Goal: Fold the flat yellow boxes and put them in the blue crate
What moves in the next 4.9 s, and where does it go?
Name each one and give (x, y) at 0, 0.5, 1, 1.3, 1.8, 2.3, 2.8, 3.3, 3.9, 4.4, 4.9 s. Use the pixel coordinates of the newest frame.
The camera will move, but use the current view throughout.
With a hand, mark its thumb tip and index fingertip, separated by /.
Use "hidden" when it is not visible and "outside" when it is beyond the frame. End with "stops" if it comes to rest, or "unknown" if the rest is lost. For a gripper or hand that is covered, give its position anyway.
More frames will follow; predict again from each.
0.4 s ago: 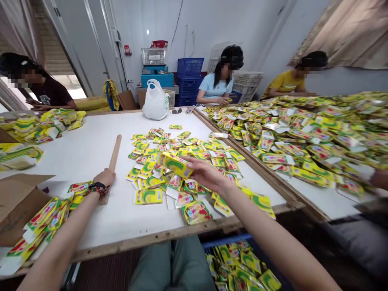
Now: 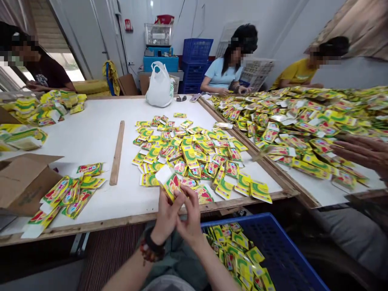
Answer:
small yellow box: (172, 185) (183, 202) (181, 200) (186, 203) hidden hidden hidden hidden hidden hidden hidden
small yellow box: hidden hidden hidden hidden hidden (198, 196) (196, 206) (195, 203) hidden hidden hidden
small yellow box: hidden (190, 184) (190, 184) (190, 184) (190, 184) (190, 184) (190, 184) (190, 184) (190, 184) (186, 191) (190, 208)
left hand: (178, 193)/(173, 178) (189, 206)/(176, 186) (190, 207)/(180, 189) (193, 208)/(181, 189) (205, 217)/(196, 190) (204, 201)/(195, 182) (204, 214)/(194, 194) (202, 213)/(194, 194) (172, 188)/(175, 190) (178, 198)/(174, 181) (191, 213)/(185, 194)
right hand: (177, 207)/(178, 189) (187, 196)/(186, 192) (182, 200)/(179, 191) (186, 195)/(182, 189) (212, 214)/(208, 205) (209, 196)/(202, 188) (198, 202)/(195, 193) (195, 206)/(191, 194) (200, 197)/(196, 184) (187, 193)/(185, 185) (194, 199)/(183, 193)

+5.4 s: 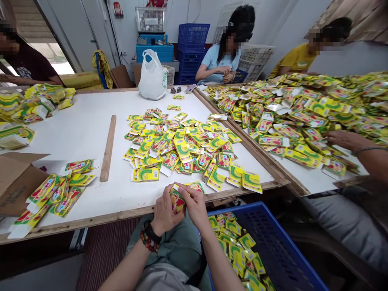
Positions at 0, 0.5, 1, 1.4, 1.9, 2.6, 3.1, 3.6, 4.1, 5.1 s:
small yellow box: (177, 199) (175, 204) (172, 198) (159, 203) (159, 202) (248, 230) hidden hidden hidden hidden
small yellow box: (252, 182) (252, 182) (252, 182) (252, 182) (252, 182) (252, 182) (196, 197) (185, 199) (188, 198) hidden
small yellow box: hidden hidden hidden hidden hidden hidden hidden hidden (199, 185) (181, 191)
left hand: (182, 207)/(173, 185) (181, 210)/(175, 190) (179, 208)/(172, 187) (157, 206)/(161, 187) (154, 215)/(157, 190) (176, 220)/(180, 193) (198, 203)/(191, 180) (193, 205)/(186, 184) (196, 211)/(195, 187) (185, 198)/(173, 177)
right hand: (178, 188)/(172, 182) (172, 195)/(167, 186) (170, 205)/(161, 192) (171, 218)/(174, 197) (174, 226)/(167, 212) (248, 205)/(252, 184) (202, 189)/(194, 177) (184, 196)/(181, 186) (195, 208)/(190, 192) (184, 190)/(181, 185)

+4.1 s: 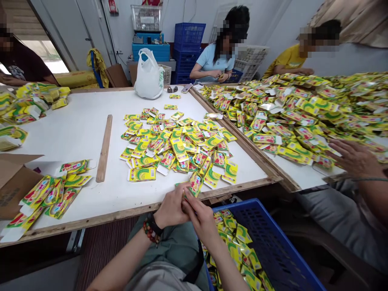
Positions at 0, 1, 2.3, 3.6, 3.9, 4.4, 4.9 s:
small yellow box: (195, 184) (177, 190) hidden hidden hidden hidden hidden
small yellow box: hidden hidden hidden (171, 206) (175, 207) (174, 197) hidden
left hand: (193, 209)/(191, 186) (182, 197)/(170, 177) (155, 168)/(148, 156) (181, 210)/(167, 197) (184, 211)/(172, 190) (184, 209)/(179, 194) (141, 174)/(137, 164)
right hand: (192, 207)/(186, 191) (181, 188)/(177, 184) (207, 208)/(208, 193) (177, 203)/(176, 186) (172, 209)/(168, 196) (174, 207)/(167, 193) (155, 189)/(148, 172)

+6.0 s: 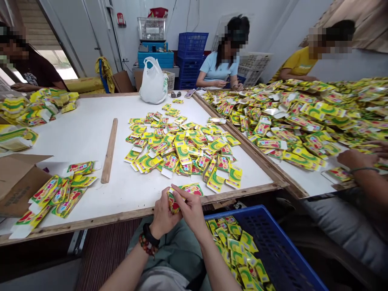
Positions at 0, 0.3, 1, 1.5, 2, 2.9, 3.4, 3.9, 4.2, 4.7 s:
small yellow box: hidden hidden (162, 190) (174, 201) (181, 201) (186, 204) hidden hidden hidden hidden
small yellow box: (192, 191) (192, 191) (192, 191) (192, 191) (192, 191) (191, 191) (190, 192) (163, 192) (134, 189) (134, 189)
small yellow box: hidden hidden hidden hidden hidden hidden hidden hidden (182, 172) (174, 189)
left hand: (182, 207)/(173, 188) (180, 206)/(175, 192) (169, 193)/(163, 178) (184, 206)/(172, 192) (187, 208)/(179, 194) (191, 221)/(191, 189) (172, 168)/(184, 168) (172, 176)/(180, 167) (172, 187)/(179, 176) (184, 192)/(166, 172)
right hand: (174, 193)/(169, 186) (168, 199)/(162, 189) (169, 197)/(162, 180) (179, 199)/(171, 193) (176, 198)/(173, 189) (191, 191)/(191, 184) (198, 205)/(195, 194) (177, 195)/(178, 185) (181, 179)/(189, 170) (176, 209)/(176, 195)

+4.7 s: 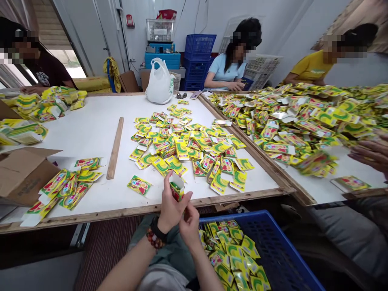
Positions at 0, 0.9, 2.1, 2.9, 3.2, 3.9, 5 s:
small yellow box: (139, 185) (139, 185) (166, 197) (182, 202) (180, 200) hidden hidden
small yellow box: (177, 188) (180, 203) hidden hidden hidden hidden hidden
small yellow box: hidden (174, 179) (174, 179) (174, 179) (174, 179) (185, 198) (183, 203)
left hand: (188, 192)/(170, 171) (189, 206)/(183, 196) (167, 205)/(165, 179) (187, 209)/(180, 190) (190, 214)/(183, 193) (186, 209)/(184, 183) (187, 212)/(184, 193)
right hand: (179, 208)/(179, 194) (177, 206)/(172, 194) (172, 204)/(168, 191) (183, 198)/(178, 189) (182, 206)/(174, 195) (189, 196)/(181, 205) (177, 203)/(177, 187)

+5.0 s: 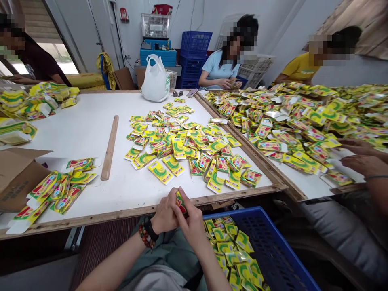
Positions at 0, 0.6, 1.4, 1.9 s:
small yellow box: (161, 172) (163, 178) (177, 198) (177, 196)
left hand: (184, 211)/(181, 192) (159, 182)/(171, 176) (183, 205)/(174, 188) (180, 201)/(176, 191)
right hand: (174, 203)/(174, 186) (186, 200)/(179, 185) (176, 196)/(174, 184) (173, 198)/(171, 185)

